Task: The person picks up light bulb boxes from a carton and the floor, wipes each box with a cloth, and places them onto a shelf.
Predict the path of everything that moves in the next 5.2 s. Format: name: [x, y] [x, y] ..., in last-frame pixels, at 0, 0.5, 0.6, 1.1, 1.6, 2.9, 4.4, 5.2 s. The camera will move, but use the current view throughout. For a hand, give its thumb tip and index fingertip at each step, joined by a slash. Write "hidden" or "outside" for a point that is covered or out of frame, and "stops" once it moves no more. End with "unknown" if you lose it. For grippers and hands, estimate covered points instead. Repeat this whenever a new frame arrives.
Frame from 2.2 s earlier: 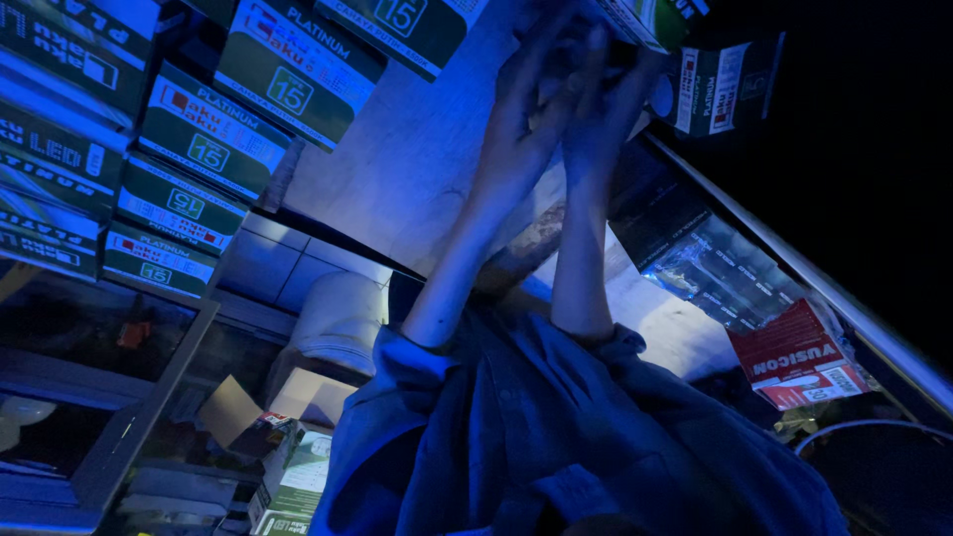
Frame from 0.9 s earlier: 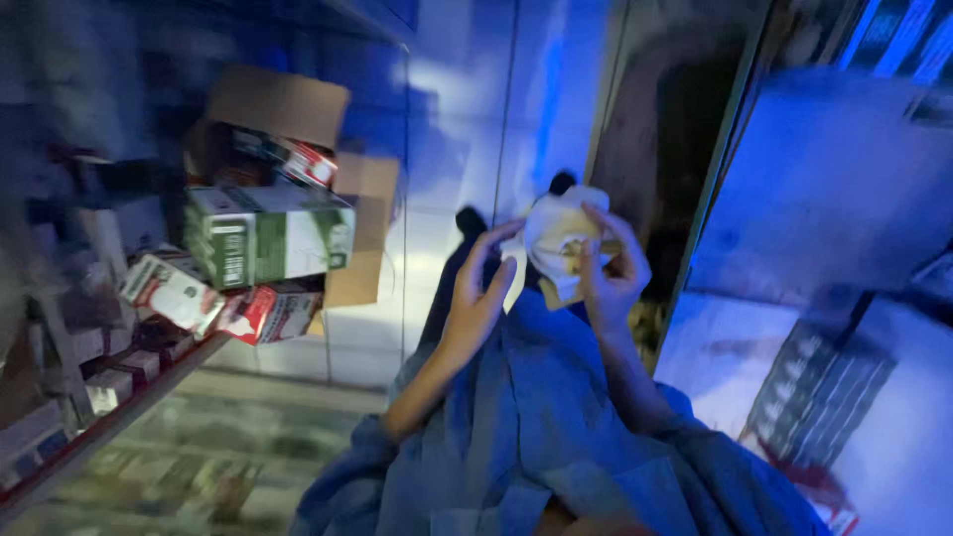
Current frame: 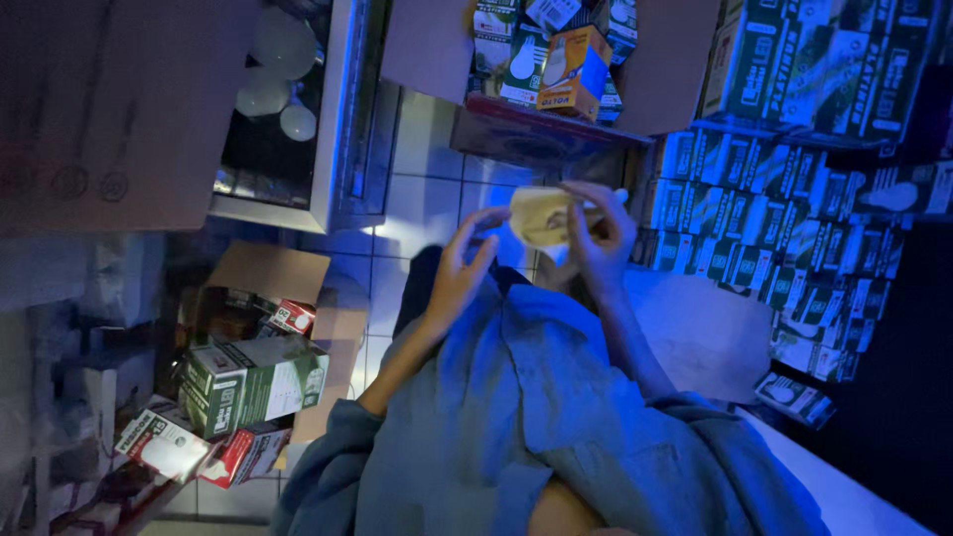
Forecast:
pale yellow wiping cloth: [551, 217] [520, 52] [512, 36] [508, 29] [502, 34] [614, 95] [634, 193] [614, 280]
green and white Platinum LED bulb box: [496, 27] [496, 27] [496, 27] [479, 18] [485, 45] [528, 135] [577, 180] [505, 162]
left hand: [496, 240]/[500, 212] [501, 53]/[500, 32] [493, 36]/[491, 11] [489, 4]/outside [484, 32]/outside [516, 125]/[538, 115] [576, 190]/[583, 171] [498, 183]/[512, 172]
right hand: [573, 207]/[570, 190] [539, 38]/[538, 19] [521, 27]/[522, 8] [489, 2]/outside [483, 11]/outside [599, 168]/[614, 124] [625, 226]/[644, 186] [622, 292]/[611, 254]

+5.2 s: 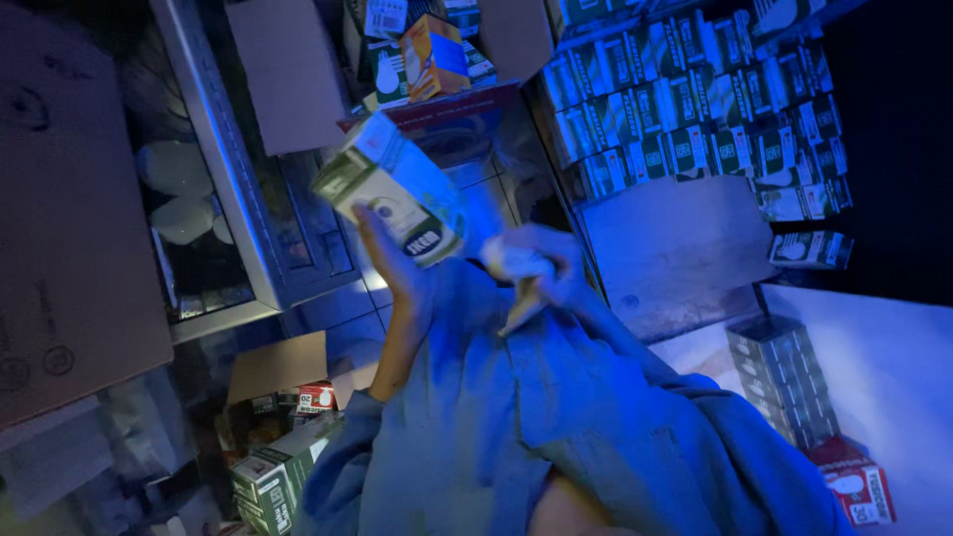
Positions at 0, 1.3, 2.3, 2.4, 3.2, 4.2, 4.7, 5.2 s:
pale yellow wiping cloth: [518, 271] [550, 217] [481, 264] [496, 244] [438, 270] [464, 274] [508, 286] [506, 257]
green and white Platinum LED bulb box: [392, 194] [453, 214] [397, 209] [424, 205] [405, 223] [429, 246] [442, 234] [464, 213]
left hand: [371, 218]/[385, 202] [428, 213]/[444, 195] [350, 223]/[382, 193] [365, 221]/[391, 190] [379, 233]/[372, 198] [420, 247]/[419, 228] [433, 239]/[432, 202] [434, 202]/[445, 173]
right hand: [530, 280]/[505, 245] [550, 236]/[550, 182] [489, 280]/[473, 235] [486, 265]/[494, 222] [445, 303]/[440, 255] [461, 303]/[470, 259] [515, 280]/[539, 251] [472, 271]/[504, 220]

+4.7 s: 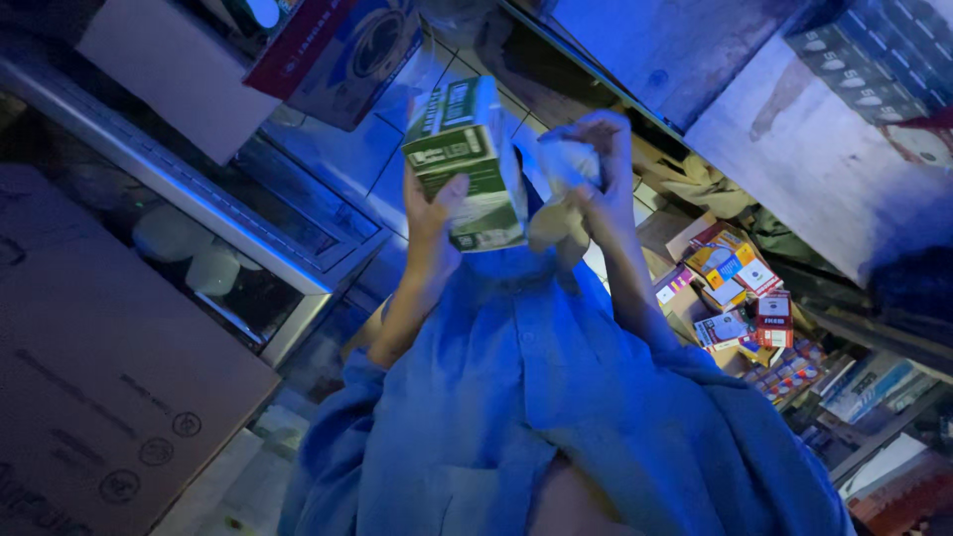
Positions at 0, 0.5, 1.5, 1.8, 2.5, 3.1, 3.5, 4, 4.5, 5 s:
pale yellow wiping cloth: [563, 186] [549, 159] hidden hidden outside outside outside outside outside outside
green and white Platinum LED bulb box: [466, 167] [475, 122] [738, 9] outside outside outside outside outside outside outside
left hand: [461, 181]/[437, 133] [441, 141]/[433, 89] [691, 90]/[662, 26] [753, 39]/outside outside outside outside outside outside outside
right hand: [570, 180]/[581, 123] [518, 194]/[527, 112] [666, 110]/[693, 56] [697, 86]/[720, 60] outside outside outside outside outside outside

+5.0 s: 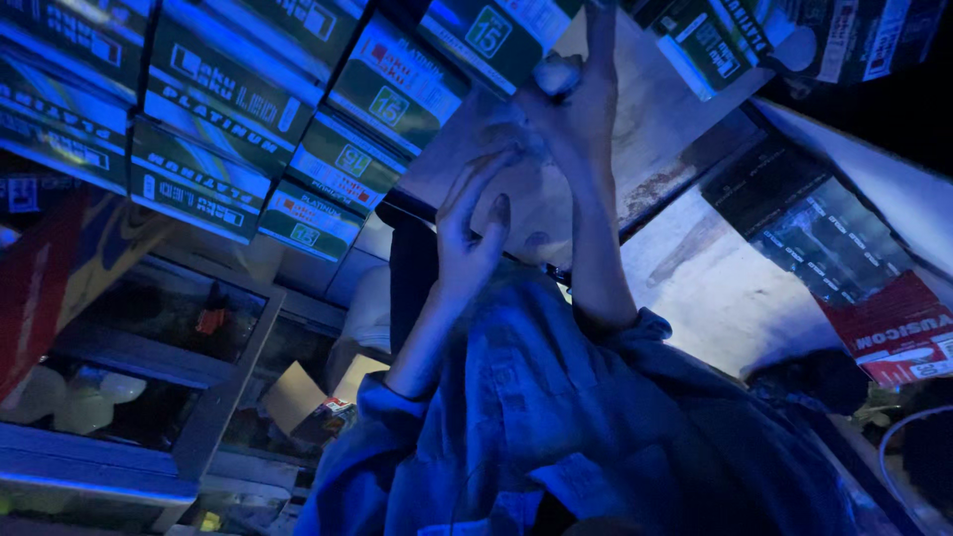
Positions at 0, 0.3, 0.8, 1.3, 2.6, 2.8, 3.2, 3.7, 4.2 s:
pale yellow wiping cloth: [554, 79] [575, 93] [492, 346] [238, 332] [120, 27] [69, 2] outside outside outside
left hand: [506, 198]/[511, 155] [505, 217]/[511, 177] [446, 339]/[445, 302] [191, 349]/[167, 315] outside outside outside outside outside
right hand: [519, 83]/outside [547, 93]/[607, 14] [495, 329]/[507, 266] [250, 311]/[219, 260] [96, 45]/outside [39, 11]/outside outside outside outside

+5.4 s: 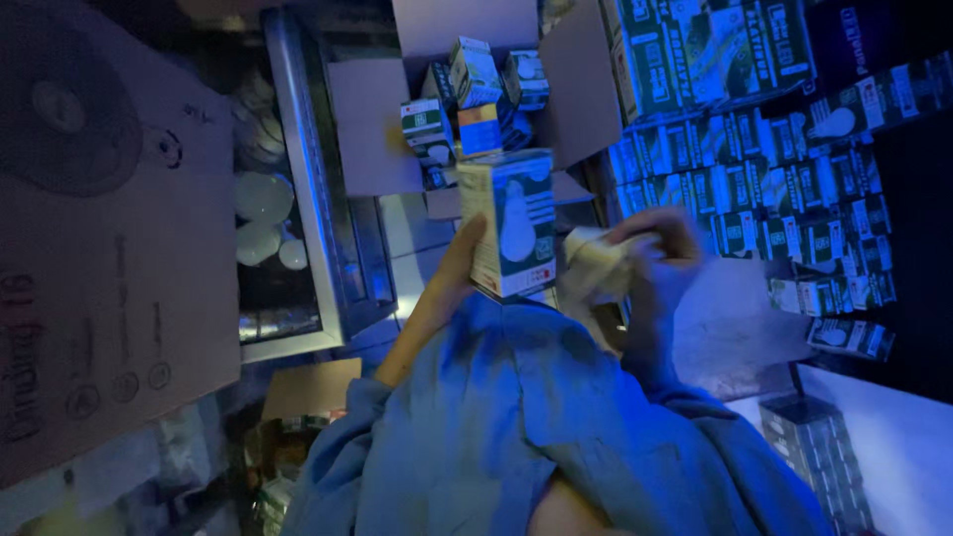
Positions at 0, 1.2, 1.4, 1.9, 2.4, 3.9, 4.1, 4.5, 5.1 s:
pale yellow wiping cloth: [599, 265] [557, 257] [554, 232] [563, 192] [606, 217] [559, 214] [532, 251] [559, 233] [545, 205]
green and white 12-watt bulb box: [509, 223] [440, 185] [490, 189] [517, 233] [500, 217] [506, 231] [453, 213] [488, 208] [501, 230]
left hand: [477, 220]/[501, 215] [434, 207]/[416, 186] [446, 216]/[444, 180] [496, 226]/[511, 213] [479, 218]/[477, 196] [480, 216]/[499, 204] [434, 208]/[454, 193] [444, 226]/[439, 185] [449, 220]/[481, 203]
right hand: [602, 243]/[612, 224] [562, 266]/[567, 219] [536, 238]/[554, 201] [566, 203]/[590, 174] [597, 243]/[611, 201] [560, 251]/[566, 205] [544, 282]/[527, 244] [536, 249]/[555, 206] [540, 233]/[560, 198]

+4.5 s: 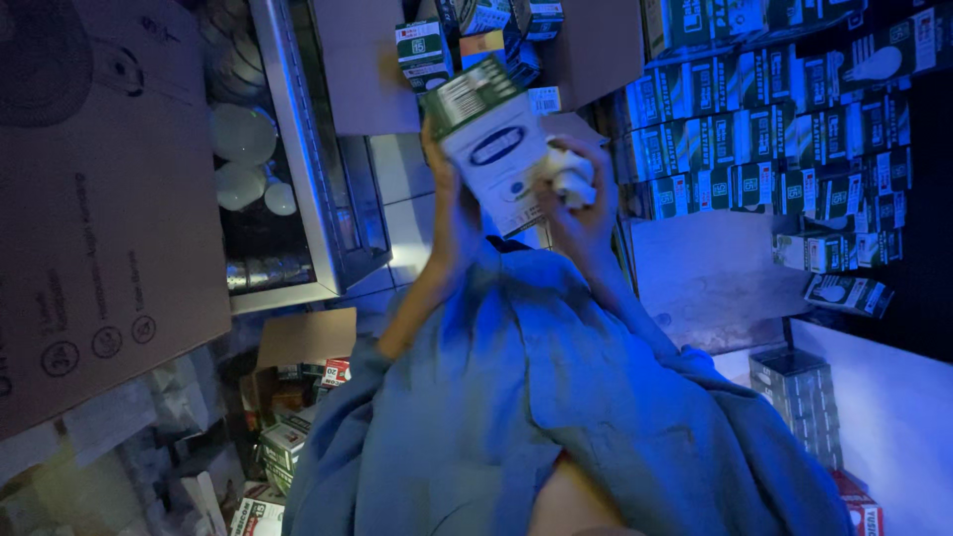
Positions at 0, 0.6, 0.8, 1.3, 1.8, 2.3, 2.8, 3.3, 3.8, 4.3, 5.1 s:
pale yellow wiping cloth: [567, 176] [555, 140] [541, 220] [521, 197] [511, 169] [502, 192] [555, 292] [629, 312] [667, 380] [751, 405] [827, 386]
green and white 12-watt bulb box: [490, 146] [503, 173] [451, 156] [435, 155] [448, 170] [474, 165] [453, 189] [580, 252] [628, 310] [744, 341] [796, 332]
left hand: [441, 162]/[437, 117] [447, 158]/[483, 141] [395, 156]/[428, 132] [379, 158]/[408, 129] [399, 169]/[428, 144] [453, 188]/[424, 144] [400, 192]/[427, 169] [529, 248]/[540, 236] [590, 315]/[591, 310] [710, 343]/[704, 348] [771, 310]/[780, 324]
right hand: [541, 192]/[566, 144] [548, 172]/[573, 133] [547, 222]/[545, 193] [527, 222]/[514, 186] [518, 209]/[510, 168] [490, 226]/[488, 179] [544, 306]/[553, 259] [589, 317]/[634, 268] [628, 368]/[683, 336] [725, 384]/[775, 382] [850, 379]/[877, 372]

